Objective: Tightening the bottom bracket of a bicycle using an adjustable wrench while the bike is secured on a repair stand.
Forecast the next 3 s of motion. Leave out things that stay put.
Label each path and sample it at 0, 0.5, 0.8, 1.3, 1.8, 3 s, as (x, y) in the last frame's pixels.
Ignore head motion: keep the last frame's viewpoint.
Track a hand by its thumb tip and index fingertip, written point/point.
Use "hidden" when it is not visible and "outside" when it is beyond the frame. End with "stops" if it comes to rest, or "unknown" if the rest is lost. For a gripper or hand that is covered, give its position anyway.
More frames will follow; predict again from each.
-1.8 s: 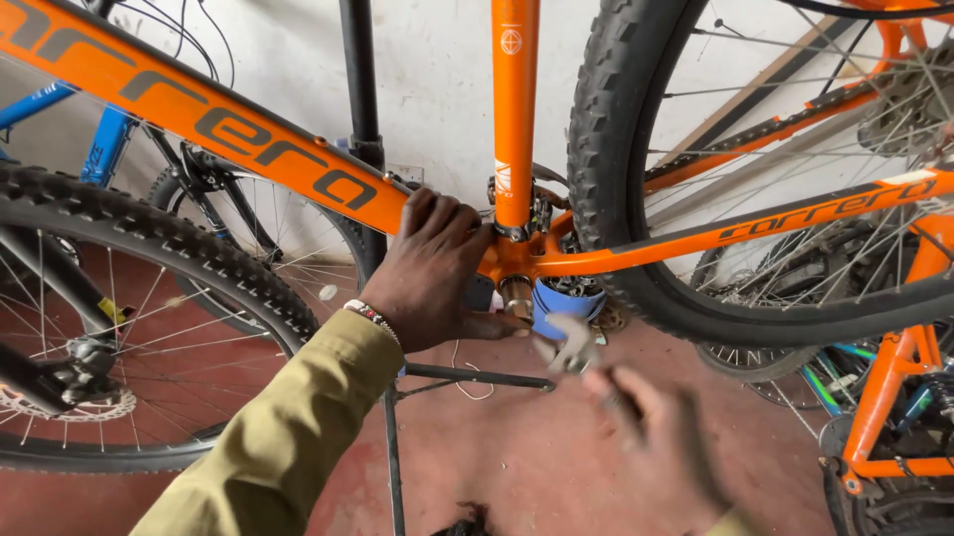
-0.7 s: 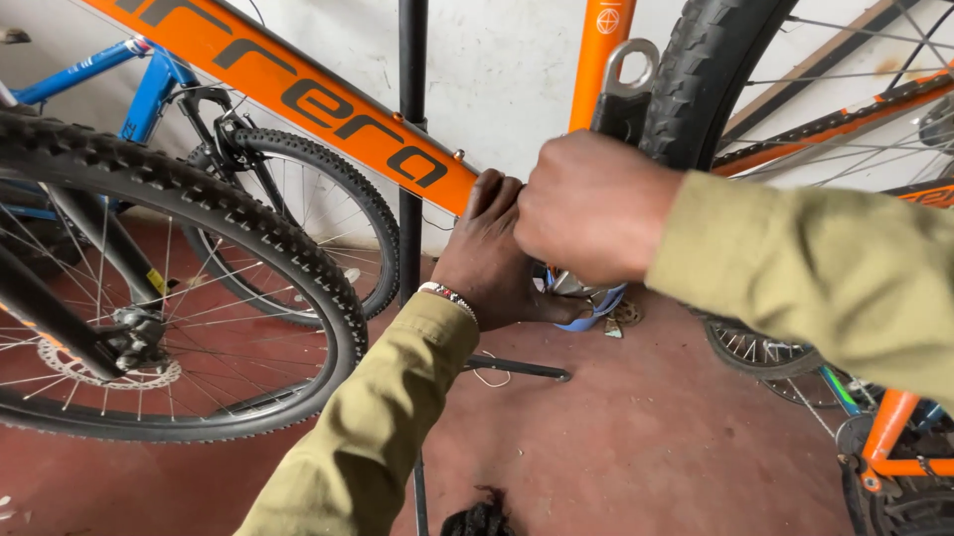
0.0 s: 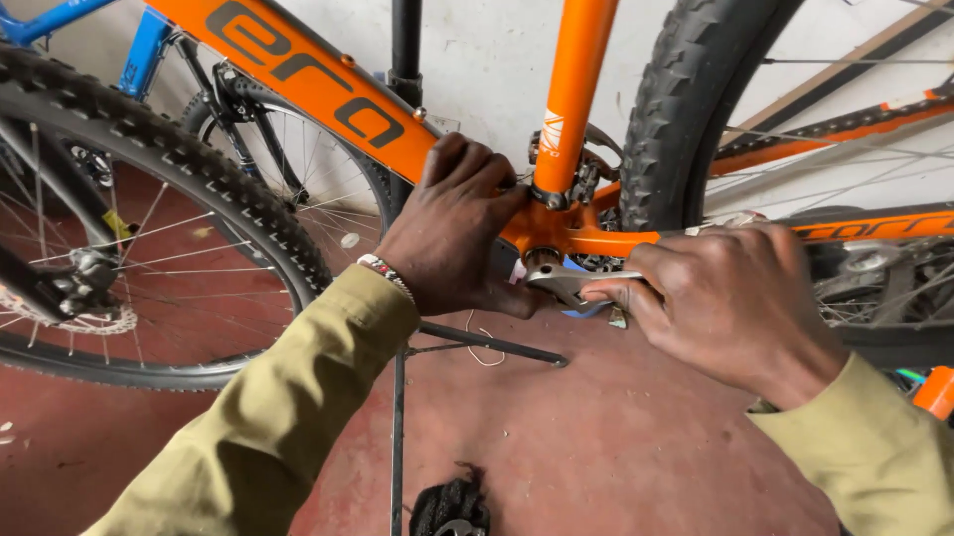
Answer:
adjustable wrench with black grip: (634, 280) (666, 281) (668, 275) (674, 283) (679, 295) (669, 312)
left hand: (540, 311)/(516, 213) (550, 310)/(523, 207) (543, 303)/(514, 208) (533, 297)/(521, 210) (567, 303)/(523, 262) (587, 259)/(581, 275)
right hand: (609, 281)/(657, 290) (694, 302)/(713, 255) (763, 203)/(757, 229) (766, 243)/(751, 248) (701, 321)/(785, 344) (674, 349)/(748, 358)

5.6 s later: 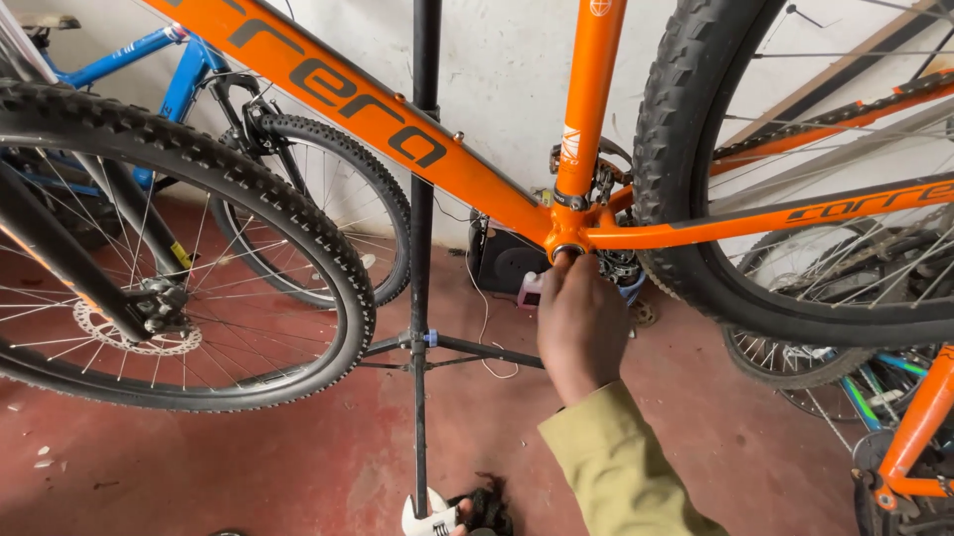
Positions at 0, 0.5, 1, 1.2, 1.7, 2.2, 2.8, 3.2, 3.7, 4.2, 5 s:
adjustable wrench with black grip: hidden hidden (525, 450) (602, 423) (632, 439) (695, 368) (691, 241) (659, 230) (664, 258) (662, 259) (655, 269)
silver splined bottom bracket socket: (565, 256) (568, 250) (560, 350) (556, 394) (569, 269) (570, 269) (567, 267) (567, 265) (562, 263) (557, 261) (554, 257)
right hand: (565, 258)/(562, 283) (568, 253)/(567, 280) (562, 491)/(554, 472) (613, 430)/(604, 459) (627, 457)/(622, 489) (695, 393)/(667, 377) (720, 241)/(709, 250) (674, 228)/(682, 227) (673, 290)/(731, 250) (748, 207)/(731, 230) (730, 261)/(705, 230)

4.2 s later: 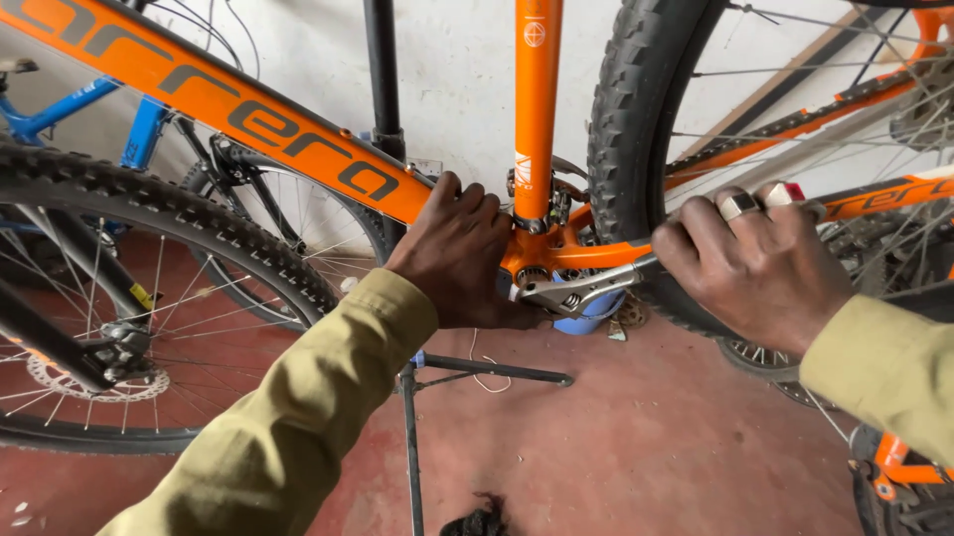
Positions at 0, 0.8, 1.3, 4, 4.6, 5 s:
adjustable wrench with black grip: (634, 274) (629, 283) (618, 282) outside outside outside
silver splined bottom bracket socket: (532, 281) (527, 280) (536, 274) hidden outside outside
right hand: (714, 218)/(699, 240) (704, 269)/(675, 240) (639, 289)/(650, 292) outside outside outside

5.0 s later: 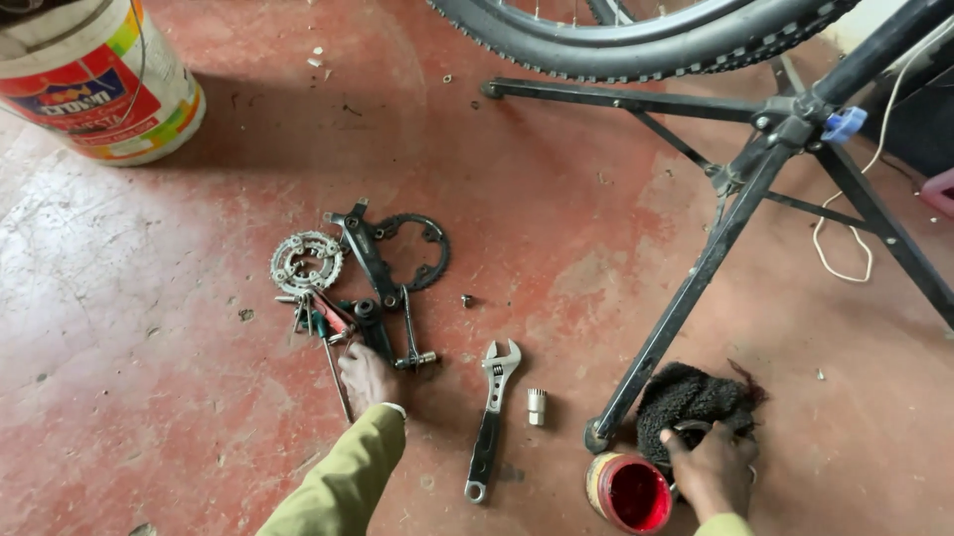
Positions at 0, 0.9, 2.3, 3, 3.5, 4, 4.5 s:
black crank arm: (377, 345) (630, 455) hidden hidden hidden hidden hidden
claw hammer: (689, 444) outside stops
left hand: (392, 366)/(362, 355) (649, 435)/(630, 406) unknown
right hand: (670, 427)/(722, 421) (669, 438)/(668, 413) unknown

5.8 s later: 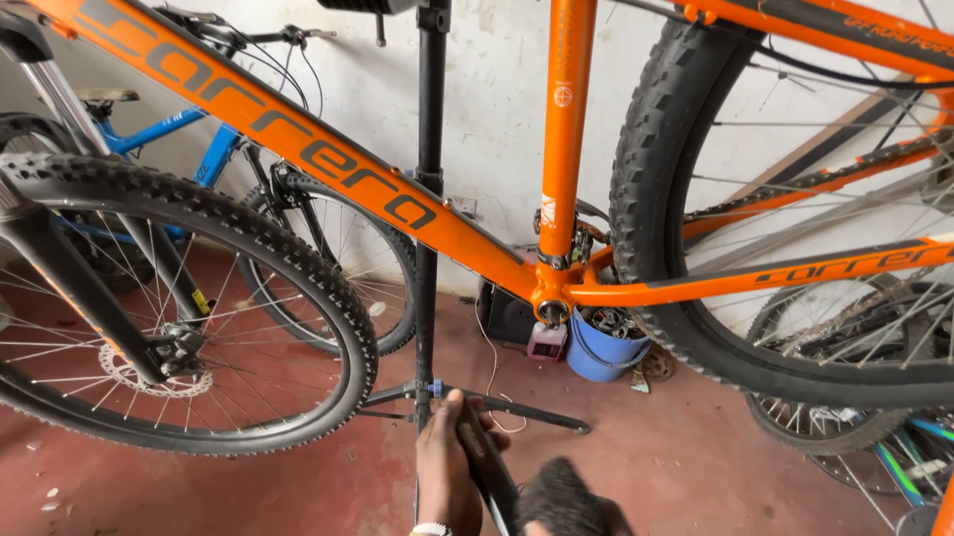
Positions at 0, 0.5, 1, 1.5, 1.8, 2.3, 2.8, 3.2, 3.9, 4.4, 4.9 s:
black crank arm: (486, 469) (498, 463) (544, 457) (469, 500) outside outside outside outside (436, 338) (458, 274) (463, 262)
dark fuzzy cloth: (563, 499) (527, 421) (585, 467) outside outside outside stops
left hand: (451, 392)/(478, 403) (468, 408)/(519, 377) (545, 403)/(558, 395) (434, 419)/(481, 455) outside outside outside outside (452, 324)/(472, 304) (440, 270)/(474, 223) (455, 251)/(480, 229)
right hand: (512, 509)/(546, 484) (496, 426)/(533, 381) (564, 449)/(563, 444) (527, 527)/(538, 509) outside outside outside outside (586, 396)/(576, 370) (571, 322)/(545, 310) (561, 330)/(533, 328)

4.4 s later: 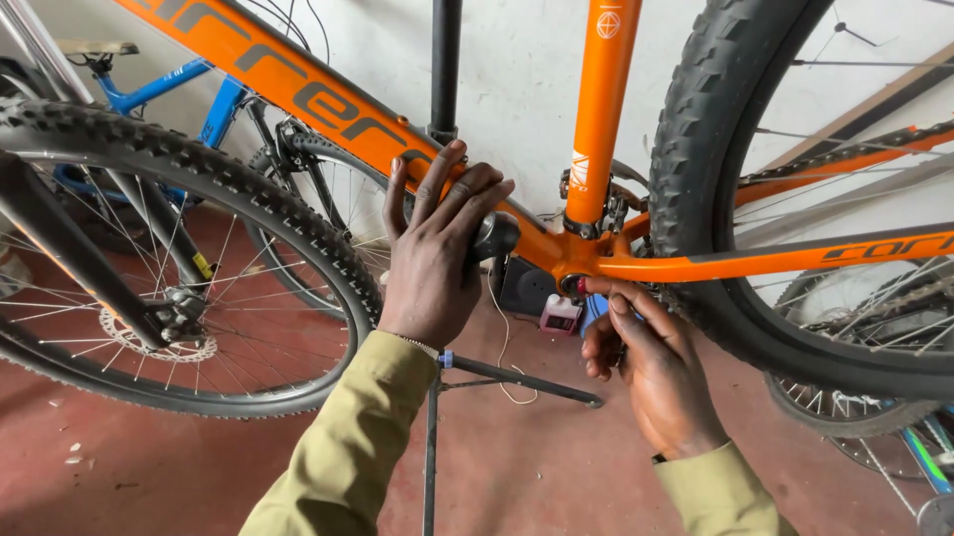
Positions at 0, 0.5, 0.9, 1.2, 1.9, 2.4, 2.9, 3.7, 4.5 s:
black crank arm: (490, 243) (497, 230) (496, 230) (496, 230) (493, 230) (493, 228) (498, 234) (499, 232) outside
left hand: (469, 239)/(510, 183) (487, 216)/(517, 191) (484, 229)/(518, 192) (482, 232)/(517, 193) (477, 234)/(514, 196) (481, 229)/(512, 197) (484, 231)/(516, 199) (485, 229)/(516, 199) outside
right hand: (617, 300)/(586, 286) (605, 309)/(571, 306) (623, 310)/(593, 294) (609, 333)/(582, 336) (602, 324)/(583, 322) (586, 321)/(619, 341) (598, 356)/(590, 319) (559, 380)/(537, 361) outside

